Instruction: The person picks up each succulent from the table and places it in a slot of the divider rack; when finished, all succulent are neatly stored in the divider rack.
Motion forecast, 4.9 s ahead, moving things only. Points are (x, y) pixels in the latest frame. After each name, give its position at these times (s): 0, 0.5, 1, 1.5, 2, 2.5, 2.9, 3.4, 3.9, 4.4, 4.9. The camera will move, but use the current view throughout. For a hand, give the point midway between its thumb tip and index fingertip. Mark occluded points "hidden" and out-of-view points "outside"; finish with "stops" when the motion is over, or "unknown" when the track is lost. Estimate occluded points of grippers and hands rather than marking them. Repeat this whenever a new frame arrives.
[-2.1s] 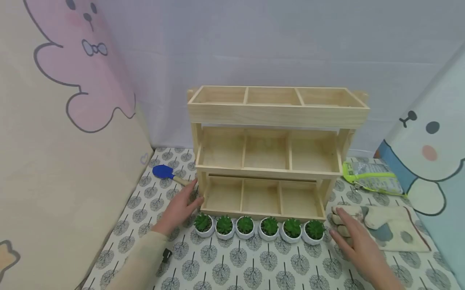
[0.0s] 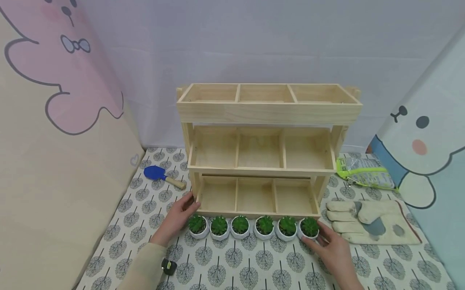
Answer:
green succulent in white pot: (309, 229) (309, 228) (311, 228) (313, 224) (315, 217) (310, 208) (306, 201) (302, 196) (295, 194) (292, 191) (291, 191)
right hand: (306, 228) (307, 228) (309, 228) (313, 224) (314, 217) (309, 208) (305, 201) (301, 196) (294, 194) (291, 193) (290, 193)

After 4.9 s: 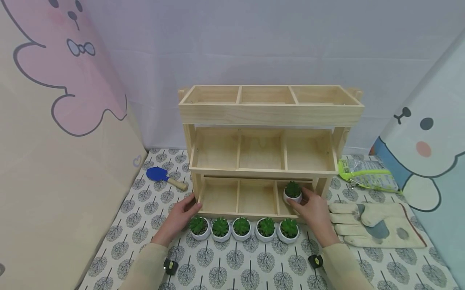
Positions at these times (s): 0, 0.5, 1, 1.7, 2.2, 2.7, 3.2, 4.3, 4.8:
right hand: (292, 195) (292, 197) (292, 196) (298, 198) (301, 208) (303, 219) (298, 227) (286, 232) (283, 234)

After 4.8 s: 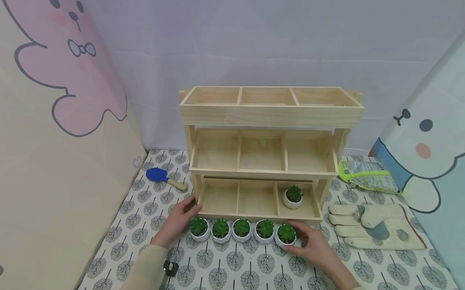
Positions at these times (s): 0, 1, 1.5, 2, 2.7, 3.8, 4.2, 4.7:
green succulent in white pot: (286, 235) (286, 235) (288, 234) (289, 233) (288, 226) (277, 209) (272, 205) (265, 201)
right hand: (283, 235) (284, 234) (287, 235) (287, 232) (285, 225) (277, 208) (270, 204) (265, 200)

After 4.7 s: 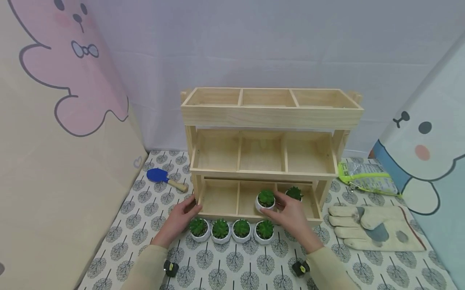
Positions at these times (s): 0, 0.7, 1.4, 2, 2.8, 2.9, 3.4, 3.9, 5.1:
green succulent in white pot: (265, 201) (256, 199) stops
right hand: (265, 201) (255, 198) (251, 198) (251, 200) (253, 201) (253, 200) (256, 199) (259, 201) (268, 218)

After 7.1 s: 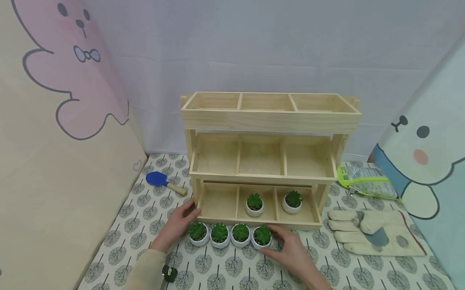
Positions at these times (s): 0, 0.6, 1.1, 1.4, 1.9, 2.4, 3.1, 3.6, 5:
green succulent in white pot: (262, 238) (261, 238) (261, 238) (262, 238) (262, 239) (264, 238) (264, 231) (261, 221) (240, 204)
right hand: (260, 238) (259, 238) (258, 238) (259, 238) (259, 239) (261, 237) (263, 231) (259, 221) (239, 204)

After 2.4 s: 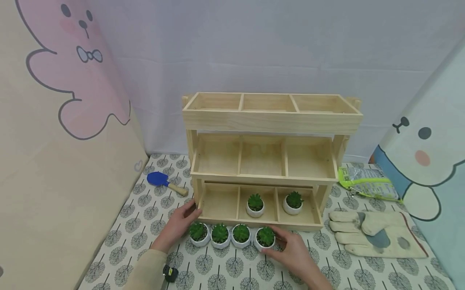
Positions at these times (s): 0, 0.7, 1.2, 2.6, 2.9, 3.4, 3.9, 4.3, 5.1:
green succulent in white pot: (265, 238) (265, 232) (262, 221) (241, 204) (235, 201) (227, 200) (223, 200) (220, 202) (214, 202)
right hand: (262, 238) (263, 232) (260, 222) (240, 204) (234, 201) (227, 199) (221, 199) (217, 200) (210, 200)

